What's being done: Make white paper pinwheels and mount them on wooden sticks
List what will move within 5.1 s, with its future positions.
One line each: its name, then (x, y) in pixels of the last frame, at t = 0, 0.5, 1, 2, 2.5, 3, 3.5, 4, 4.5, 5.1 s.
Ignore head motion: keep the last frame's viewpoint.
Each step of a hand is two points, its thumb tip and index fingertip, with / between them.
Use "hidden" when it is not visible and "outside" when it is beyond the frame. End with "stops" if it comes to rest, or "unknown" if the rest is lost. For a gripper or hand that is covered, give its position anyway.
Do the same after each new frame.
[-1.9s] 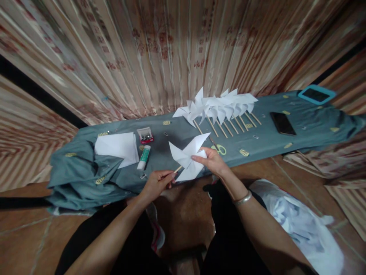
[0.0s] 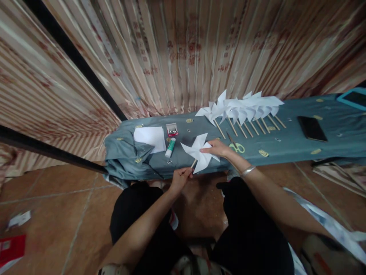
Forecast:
white paper pinwheel on wooden stick: (200, 152) (198, 153) (199, 153) (199, 153) (199, 153) (199, 151) (201, 145) (198, 112) (196, 116) (197, 115)
left hand: (195, 168)/(194, 174) (198, 170)/(198, 173) (198, 171)/(199, 173) (198, 170)/(200, 175) (199, 170)/(200, 177) (201, 169)/(202, 177) (204, 164)/(204, 169) (205, 133)/(203, 136) (201, 135)/(200, 138) (202, 138)/(203, 139)
right hand: (197, 152)/(204, 153) (199, 154)/(205, 150) (199, 155)/(205, 149) (200, 156)/(205, 150) (199, 155)/(206, 149) (197, 152)/(208, 150) (209, 133)/(212, 134) (221, 125)/(218, 129) (200, 131)/(203, 138) (199, 132)/(203, 139)

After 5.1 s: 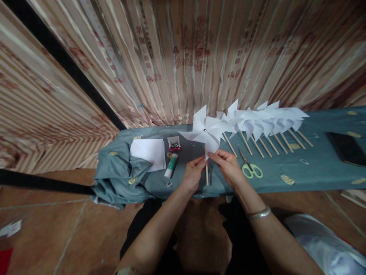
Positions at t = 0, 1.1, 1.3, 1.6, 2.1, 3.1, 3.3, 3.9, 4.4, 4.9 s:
white paper pinwheel on wooden stick: (205, 131) (194, 125) (193, 126) (190, 128) (192, 128) (203, 134) (201, 134) (202, 134) (206, 136) (206, 136)
left hand: (211, 159)/(211, 160) (202, 152)/(202, 151) (201, 152)/(201, 151) (200, 156)/(199, 153) (202, 161)/(199, 159) (210, 167)/(206, 164) (209, 166)/(206, 164) (209, 167)/(206, 164) (211, 169)/(209, 166) (212, 170)/(209, 167)
right hand: (208, 154)/(212, 161) (198, 167)/(198, 169) (194, 170)/(195, 174) (196, 170)/(197, 171) (207, 160)/(206, 164) (220, 149)/(220, 153) (214, 153)/(215, 157) (211, 155)/(212, 164) (218, 151)/(219, 155) (218, 151)/(219, 155)

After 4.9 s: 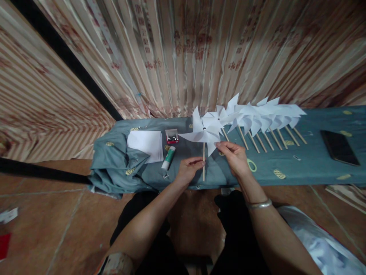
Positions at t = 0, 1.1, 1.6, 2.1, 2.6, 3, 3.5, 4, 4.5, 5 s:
white paper pinwheel on wooden stick: (205, 130) (205, 129) (206, 130) (209, 132) (209, 132) (208, 131) (206, 130) (205, 129) (212, 133) (208, 130)
right hand: (215, 144)/(216, 149) (211, 147)/(212, 151) (223, 138)/(219, 144) (218, 142)/(219, 143) (216, 142)/(219, 143) (217, 141)/(218, 143) (214, 143)/(215, 147) (223, 142)/(223, 144) (229, 137)/(229, 137) (222, 143)/(221, 146)

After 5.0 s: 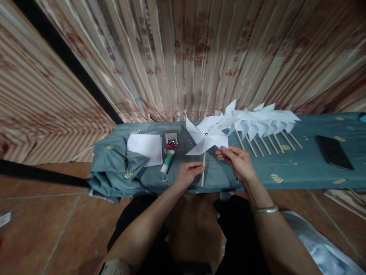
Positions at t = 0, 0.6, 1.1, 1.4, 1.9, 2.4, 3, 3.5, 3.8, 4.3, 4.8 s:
white paper pinwheel on wooden stick: (206, 134) (205, 135) (204, 134) (205, 135) (206, 135) (212, 139) (203, 134) (203, 134) (204, 135) (209, 136) (217, 142)
right hand: (220, 147)/(219, 150) (219, 150)/(219, 151) (213, 154)/(214, 156) (206, 157)/(208, 160) (228, 144)/(228, 151) (231, 140)/(232, 139) (214, 148)/(216, 150) (206, 153)/(208, 159) (202, 156)/(205, 162) (235, 143)/(232, 145) (234, 141)/(231, 140)

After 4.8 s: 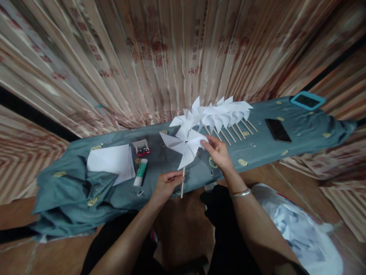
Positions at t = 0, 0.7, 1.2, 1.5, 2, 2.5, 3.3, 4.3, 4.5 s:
white paper pinwheel on wooden stick: (186, 143) (186, 141) (183, 142) (180, 140) (174, 138) (171, 138) stops
right hand: (201, 140)/(200, 138) (201, 136)/(200, 135) (197, 139)/(200, 141) (194, 141)/(196, 144) (185, 146)/(190, 149) (178, 151)/(183, 154) (175, 154)/(177, 157) (181, 148)/(185, 155) (178, 150)/(183, 157)

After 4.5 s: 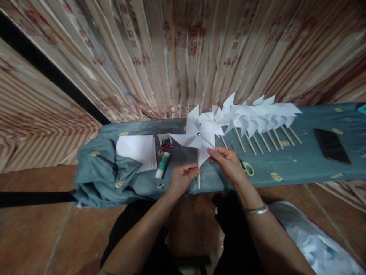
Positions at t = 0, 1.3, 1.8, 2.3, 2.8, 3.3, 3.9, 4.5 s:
right hand: (208, 150)/(210, 158) (210, 145)/(209, 149) (209, 146)/(207, 151) (201, 152)/(207, 163) (226, 139)/(224, 138) (217, 143)/(215, 144) (214, 145)/(212, 147) (211, 147)/(211, 149)

